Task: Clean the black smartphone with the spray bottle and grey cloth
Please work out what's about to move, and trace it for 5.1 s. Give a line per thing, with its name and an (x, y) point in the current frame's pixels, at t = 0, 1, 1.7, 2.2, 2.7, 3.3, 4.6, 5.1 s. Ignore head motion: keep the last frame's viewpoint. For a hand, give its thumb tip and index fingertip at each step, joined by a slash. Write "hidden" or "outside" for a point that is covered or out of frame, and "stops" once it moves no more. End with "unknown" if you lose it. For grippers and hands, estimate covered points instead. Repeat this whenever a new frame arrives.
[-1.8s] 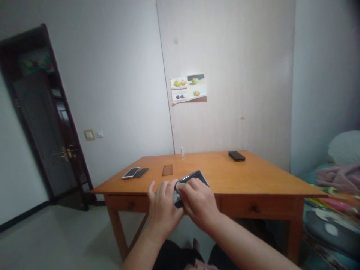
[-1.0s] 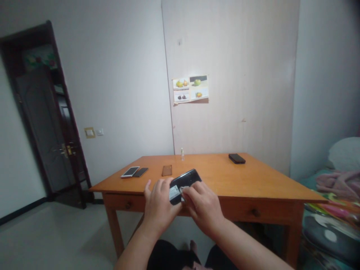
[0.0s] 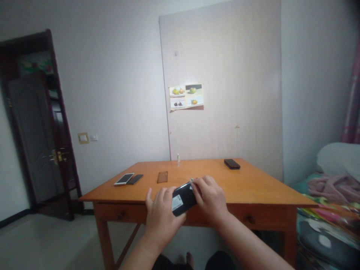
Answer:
black smartphone with white label: (181, 199) (182, 196) (188, 206) (186, 208) (186, 203) (184, 202) (184, 198) (184, 198)
small grey cloth: (191, 184) (196, 191) (189, 192) (186, 195) (198, 184) (187, 194) (190, 200) (200, 190)
left hand: (180, 208)/(177, 191) (180, 208)/(176, 190) (190, 212)/(187, 195) (188, 213)/(184, 196) (184, 214)/(181, 195) (184, 210)/(179, 194) (186, 211)/(180, 198) (189, 213)/(183, 202)
right hand: (195, 188)/(194, 189) (200, 192)/(199, 193) (194, 191)/(193, 192) (192, 192)/(190, 194) (198, 185)/(198, 189) (192, 193)/(190, 192) (197, 202)/(193, 197) (202, 197)/(200, 194)

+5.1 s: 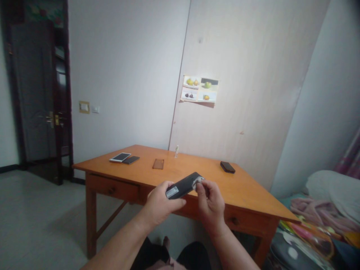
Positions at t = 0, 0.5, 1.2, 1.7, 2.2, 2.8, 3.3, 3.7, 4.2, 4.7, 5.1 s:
black smartphone with white label: (180, 187) (180, 187) (183, 188) (183, 189) (183, 189) (185, 188) (184, 189) (184, 189) (185, 191) stops
small grey cloth: (198, 182) (205, 183) (205, 184) (205, 186) (204, 185) (217, 182) (218, 185) (210, 186) stops
left hand: (183, 201)/(178, 190) (180, 200)/(176, 185) (178, 197)/(178, 179) (179, 198)/(178, 180) (179, 199)/(178, 181) (180, 200)/(177, 181) (179, 200)/(177, 181) (177, 200)/(176, 181) (178, 201)/(179, 181) stops
right hand: (199, 190)/(197, 186) (204, 183)/(207, 179) (202, 183)/(202, 183) (200, 185)/(202, 185) (199, 185)/(201, 186) (217, 180)/(216, 175) (213, 181)/(213, 180) (204, 184)/(207, 182) (201, 186)/(202, 189) (201, 186)/(205, 190) (201, 186)/(206, 191)

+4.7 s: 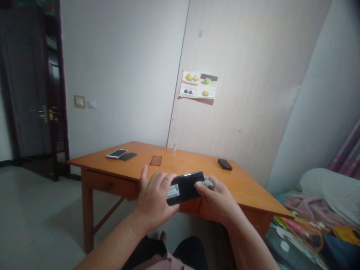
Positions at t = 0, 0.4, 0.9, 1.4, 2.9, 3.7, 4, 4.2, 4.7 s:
small grey cloth: (206, 184) (206, 183) (208, 185) (207, 184) (202, 181) (206, 184) (203, 187) (203, 190) (203, 193)
right hand: (198, 183)/(202, 186) (198, 182)/(203, 188) (199, 183)/(201, 187) (198, 183)/(201, 186) (205, 181)/(203, 184) (201, 180)/(202, 187) stops

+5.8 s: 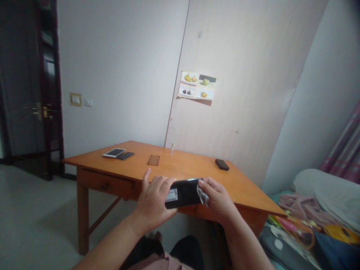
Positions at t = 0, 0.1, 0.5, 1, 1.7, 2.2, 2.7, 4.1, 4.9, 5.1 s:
black smartphone with white label: (181, 194) (181, 194) (180, 190) (178, 192) (175, 192) (176, 193) (178, 194) (176, 166) (179, 165) (180, 165)
small grey cloth: (202, 193) (202, 192) (198, 193) (190, 192) (178, 186) (179, 186) (184, 182) (202, 180) (194, 166) (189, 161)
left hand: (174, 202)/(176, 183) (175, 202)/(177, 183) (175, 199)/(174, 181) (174, 200)/(174, 183) (173, 200)/(172, 184) (173, 200)/(172, 184) (176, 203)/(175, 185) (176, 172)/(170, 165) (181, 170)/(174, 166) (181, 170)/(174, 167)
right hand: (201, 180)/(204, 189) (202, 178)/(204, 189) (198, 182)/(197, 185) (193, 184)/(193, 187) (185, 190)/(180, 182) (183, 189)/(180, 187) (189, 182)/(188, 181) (203, 173)/(203, 179) (194, 162)/(194, 167) (189, 160)/(189, 162)

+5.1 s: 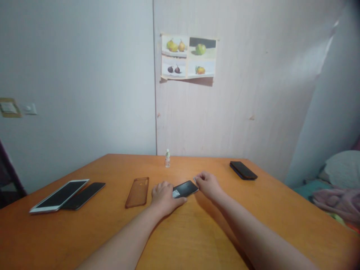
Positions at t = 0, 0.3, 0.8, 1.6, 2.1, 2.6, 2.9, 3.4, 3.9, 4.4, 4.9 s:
small grey cloth: (197, 180) (192, 184) (184, 188) hidden hidden hidden hidden hidden hidden (196, 187) (192, 189)
left hand: (186, 200)/(174, 192) (178, 198)/(172, 190) (173, 205)/(171, 197) (176, 206)/(173, 197) (176, 206)/(174, 197) (176, 207)/(175, 190) (176, 206)/(174, 181) (177, 208)/(175, 185) (177, 207)/(175, 192) (176, 206)/(177, 195) (177, 206)/(177, 196)
right hand: (197, 178)/(198, 183) (193, 183)/(192, 186) (185, 199)/(183, 192) (181, 202)/(178, 196) (179, 199)/(175, 197) (179, 194)/(177, 190) (178, 193)/(175, 190) (187, 190)/(187, 184) (192, 193)/(190, 185) (199, 186)/(195, 186) (194, 190)/(193, 193)

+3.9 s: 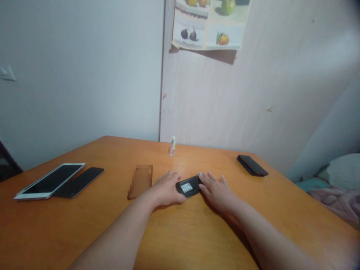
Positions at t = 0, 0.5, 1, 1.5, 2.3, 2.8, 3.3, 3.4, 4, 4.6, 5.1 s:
small grey cloth: hidden (204, 179) (200, 182) (203, 178) (201, 175) hidden hidden hidden (201, 182) (197, 187) (204, 180)
right hand: (200, 187)/(197, 177) (207, 179)/(202, 178) (202, 183)/(200, 186) (206, 181)/(202, 182) (197, 183)/(197, 175) (189, 187)/(187, 179) (192, 189)/(187, 183) (191, 192)/(185, 187) (201, 186)/(198, 186) (201, 189)/(197, 190) (205, 185)/(203, 190)

